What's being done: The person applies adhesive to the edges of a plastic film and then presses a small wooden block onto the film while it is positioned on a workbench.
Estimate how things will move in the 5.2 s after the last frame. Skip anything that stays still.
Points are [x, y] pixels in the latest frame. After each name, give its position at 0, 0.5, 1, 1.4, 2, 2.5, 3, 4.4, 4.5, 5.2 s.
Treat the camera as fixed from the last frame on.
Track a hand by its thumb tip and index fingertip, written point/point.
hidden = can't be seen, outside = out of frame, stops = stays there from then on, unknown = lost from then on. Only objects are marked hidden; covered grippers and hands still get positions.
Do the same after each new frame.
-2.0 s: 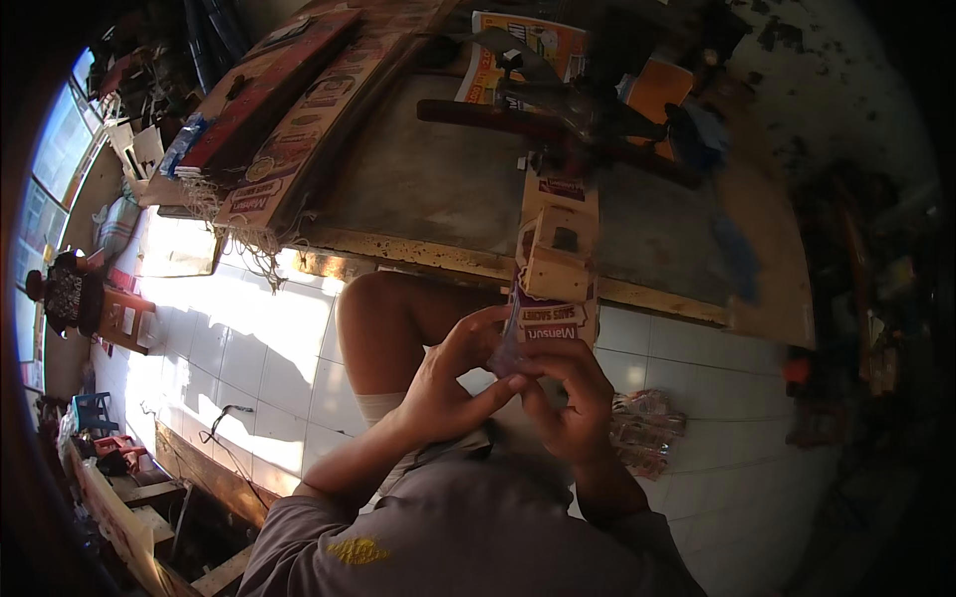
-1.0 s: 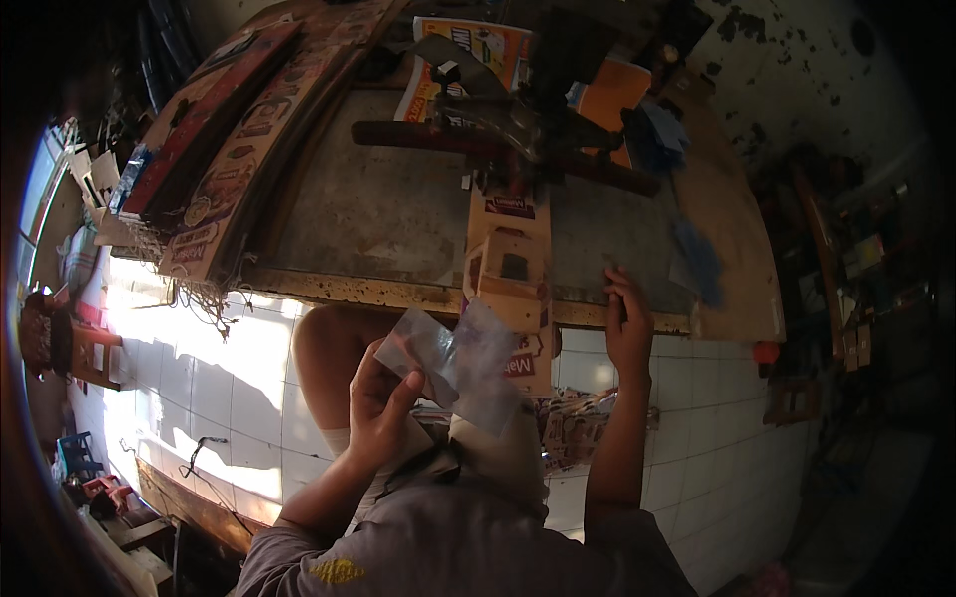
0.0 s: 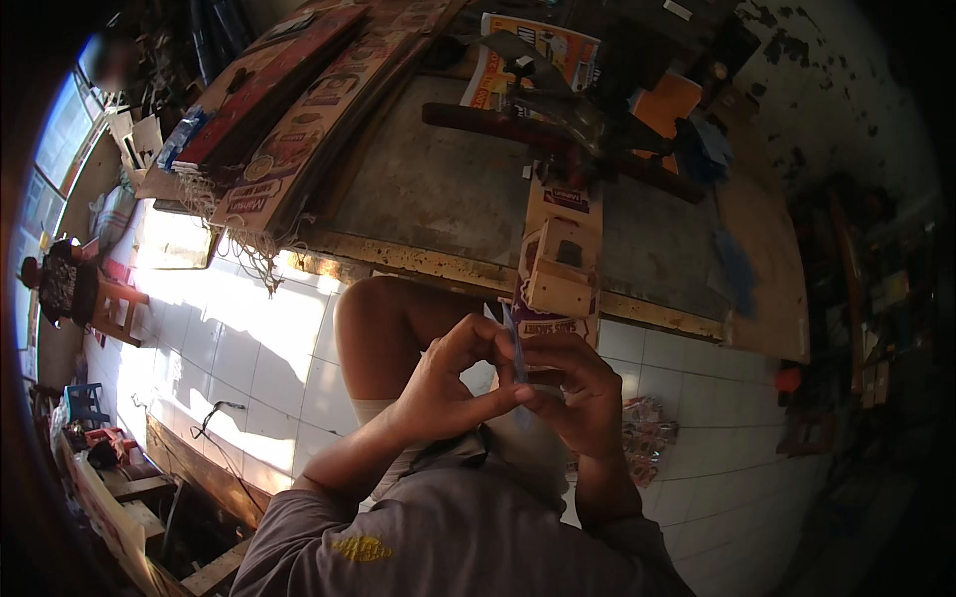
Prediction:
stack of clear plastic films: [515, 346] [515, 356] [488, 330] [434, 316] [451, 323] [498, 339] [507, 355] [499, 351] stops
clear plastic sheet: hidden hidden [572, 327] [731, 272] [683, 266] hidden hidden hidden hidden hidden
left hand: [528, 389]/[506, 350] [520, 385]/[503, 349] [447, 352]/[459, 332] [390, 332]/[395, 288] [419, 337]/[437, 315] [509, 370]/[506, 353] [519, 380]/[508, 363] [510, 374]/[498, 362] [510, 374]/[497, 363] [498, 370]/[490, 359]
right hand: [518, 396]/[523, 352] [523, 391]/[522, 353] [635, 333]/[625, 321] [740, 305]/[742, 291] [652, 292]/[652, 280] [514, 383]/[522, 343] [520, 381]/[523, 342] [513, 384]/[513, 346] [513, 384]/[513, 347] [519, 371]/[513, 348]

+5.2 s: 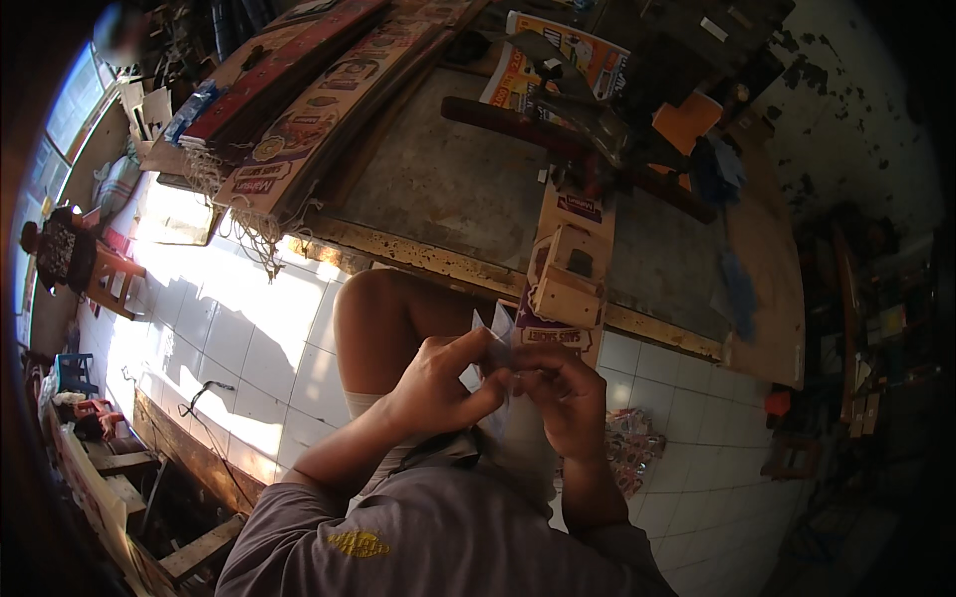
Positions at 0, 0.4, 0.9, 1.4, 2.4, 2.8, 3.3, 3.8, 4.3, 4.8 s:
stack of clear plastic films: [499, 355] [475, 341] [451, 334] [462, 343] [491, 356] [467, 352] [484, 359] [518, 364] stops
clear plastic sheet: hidden [591, 336] [735, 286] [690, 283] hidden hidden hidden hidden hidden hidden
left hand: [503, 376]/[495, 364] [456, 355]/[447, 301] [410, 336]/[420, 283] [420, 339]/[443, 295] [480, 384]/[479, 360] [448, 364]/[456, 343] [471, 374]/[475, 358] [528, 391]/[514, 372] stops
right hand: [523, 379]/[519, 355] [671, 351]/[664, 336] [735, 313]/[739, 303] [664, 308]/[664, 298] [582, 352]/[570, 333] [709, 313]/[708, 298] [652, 327]/[658, 309] [530, 402]/[536, 362] stops

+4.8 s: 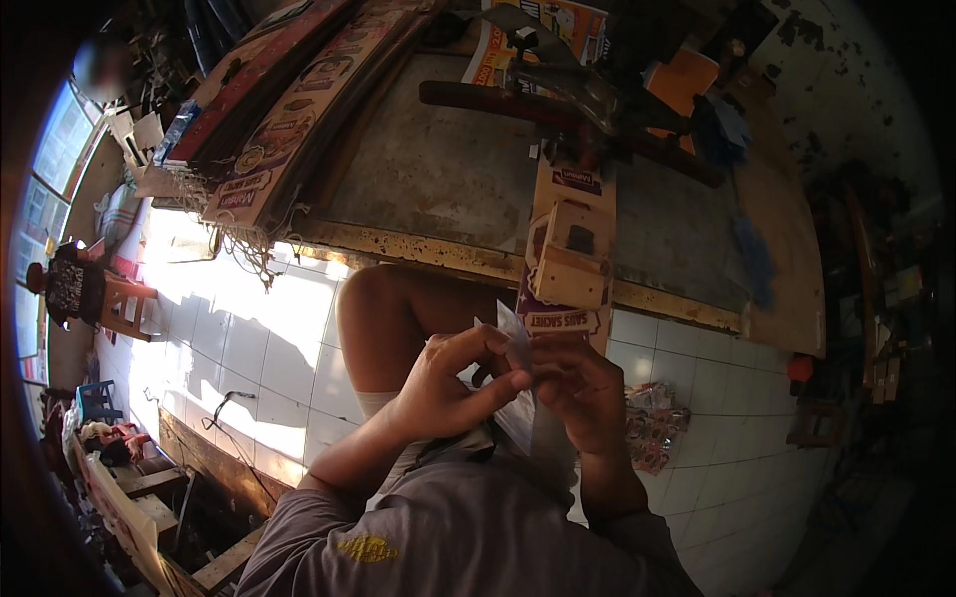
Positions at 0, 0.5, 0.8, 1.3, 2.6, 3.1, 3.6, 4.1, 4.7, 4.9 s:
stack of clear plastic films: [514, 355] [508, 356] [509, 355] [497, 351] [463, 336] [502, 345] stops
clear plastic sheet: hidden hidden [531, 363] [545, 351] [704, 251] hidden hidden hidden hidden hidden
left hand: [525, 380]/[510, 366] [517, 381]/[507, 364] [514, 383]/[501, 369] [480, 382]/[475, 355] [452, 352]/[450, 348] [514, 374]/[502, 361] [516, 373]/[504, 357] [514, 372]/[501, 355] [516, 388]/[506, 372] [512, 389]/[501, 372]
right hand: [535, 390]/[532, 346] [546, 370]/[529, 346] [570, 366]/[555, 336] [603, 353]/[586, 340] [678, 277]/[677, 263] [519, 387]/[522, 343] [522, 380]/[521, 336] [525, 372]/[519, 335] [528, 393]/[528, 359] [530, 384]/[527, 361]

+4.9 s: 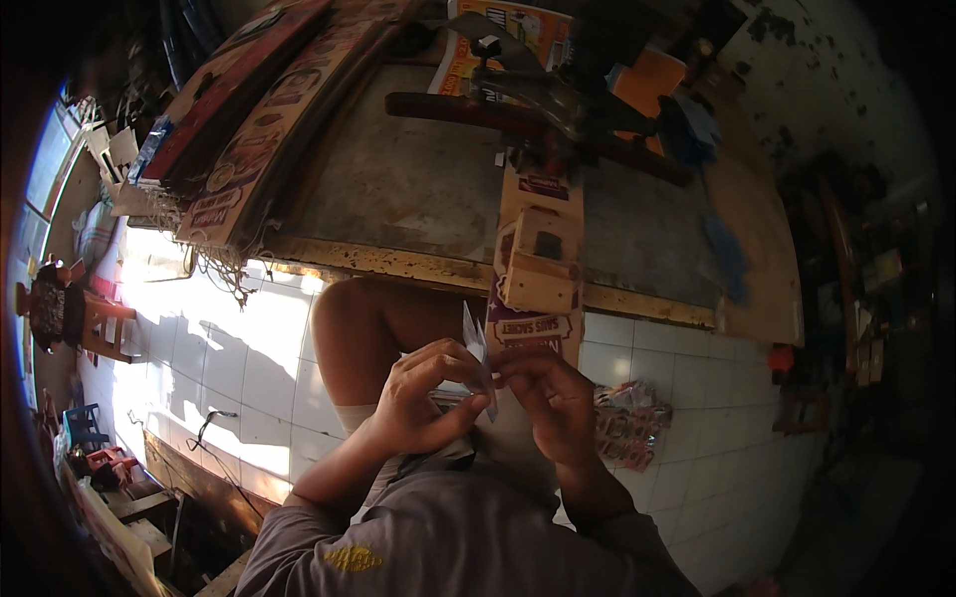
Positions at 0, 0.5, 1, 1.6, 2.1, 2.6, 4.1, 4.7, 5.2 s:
stack of clear plastic films: [476, 355] [460, 345] [405, 336] [420, 334] [470, 355] [469, 356] [381, 324] [398, 336] [478, 356]
clear plastic sheet: hidden [545, 338] [725, 250] [674, 247] hidden hidden hidden hidden hidden
clear plastic sheet: hidden hidden hidden hidden hidden hidden [716, 277] [674, 248] hidden
left hand: [486, 397]/[474, 381] [431, 377]/[428, 359] [372, 355]/[382, 333] [402, 359]/[404, 342] [477, 379]/[467, 372] [485, 383]/[471, 369] [343, 348]/[355, 321] [375, 362]/[386, 345] [487, 388]/[479, 376]
right hand: [504, 391]/[499, 369] [637, 343]/[623, 328] [727, 279]/[733, 266] [651, 274]/[650, 260] [493, 393]/[495, 346] [490, 390]/[488, 346] [747, 309]/[739, 288] [645, 270]/[646, 257] [495, 400]/[498, 354]

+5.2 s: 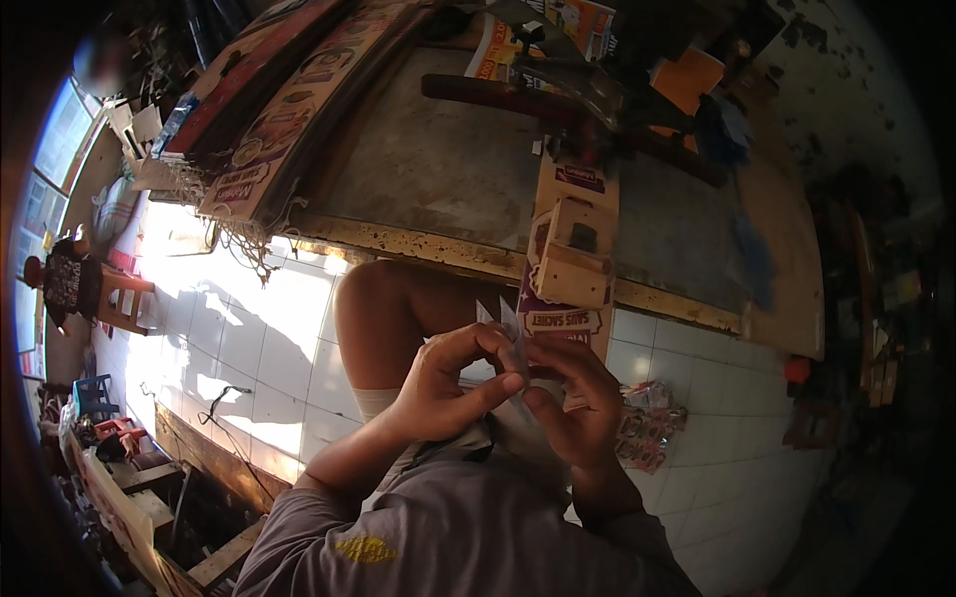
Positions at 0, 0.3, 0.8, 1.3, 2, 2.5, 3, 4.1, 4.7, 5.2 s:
stack of clear plastic films: [509, 346] [503, 349] [501, 344] [473, 323] [417, 322] [440, 325] [497, 339] [495, 341] [495, 343] [484, 328]
clear plastic sheet: hidden hidden hidden [538, 325] [712, 246] [703, 248] hidden hidden hidden hidden
left hand: [516, 380]/[508, 367] [515, 373]/[505, 358] [517, 373]/[508, 361] [457, 360]/[455, 350] [387, 342]/[397, 331] [424, 350]/[428, 342] [504, 371]/[498, 362] [511, 364]/[500, 355] [510, 365]/[499, 354] [475, 363]/[472, 356]
right hand: [523, 392]/[530, 346] [524, 386]/[522, 342] [524, 385]/[522, 344] [624, 335]/[609, 320] [697, 266]/[697, 253] [680, 269]/[686, 255] [511, 384]/[517, 338] [517, 379]/[514, 337] [516, 377]/[514, 338] [607, 334]/[591, 327]

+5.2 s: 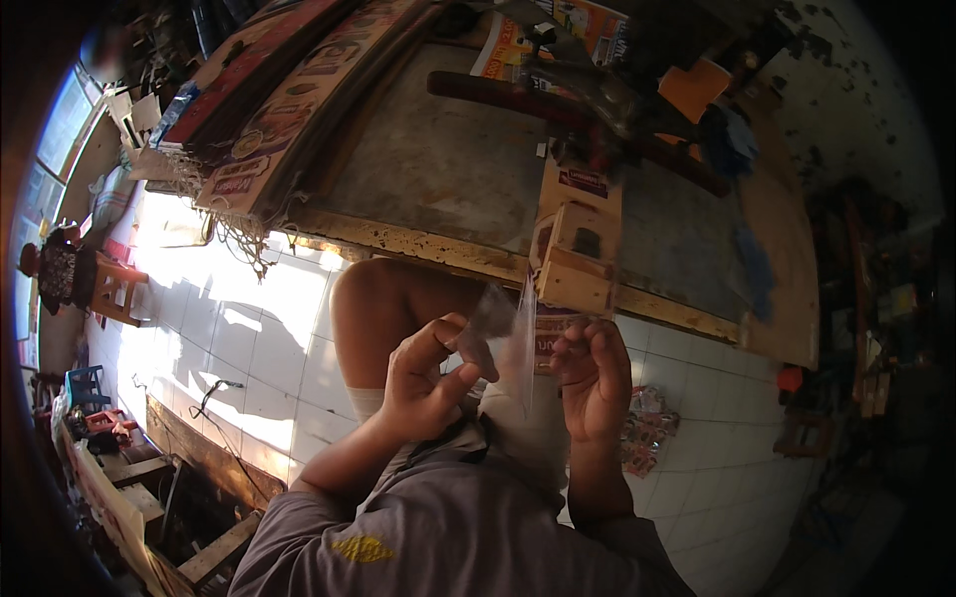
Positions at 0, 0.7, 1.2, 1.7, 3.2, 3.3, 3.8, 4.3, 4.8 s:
stack of clear plastic films: [485, 331] [460, 344] [480, 338] [501, 341] [449, 321] [463, 326] [499, 333] [493, 328] [480, 331]
clear plastic sheet: [529, 343] [705, 259] [702, 264] hidden hidden hidden hidden hidden hidden
left hand: [476, 367]/[473, 359] [405, 354]/[419, 363] [458, 364]/[457, 363] [510, 377]/[503, 365] [399, 325]/[412, 326] [420, 334]/[429, 335] [515, 374]/[502, 365] [512, 370]/[500, 356] [475, 366]/[468, 355]
right hand: [607, 340]/[591, 332] [700, 274]/[702, 264] [667, 290]/[676, 273] [520, 394]/[522, 347] [680, 278]/[682, 263] [677, 282]/[684, 266] [516, 390]/[520, 347] [516, 384]/[516, 344] [597, 343]/[582, 333]

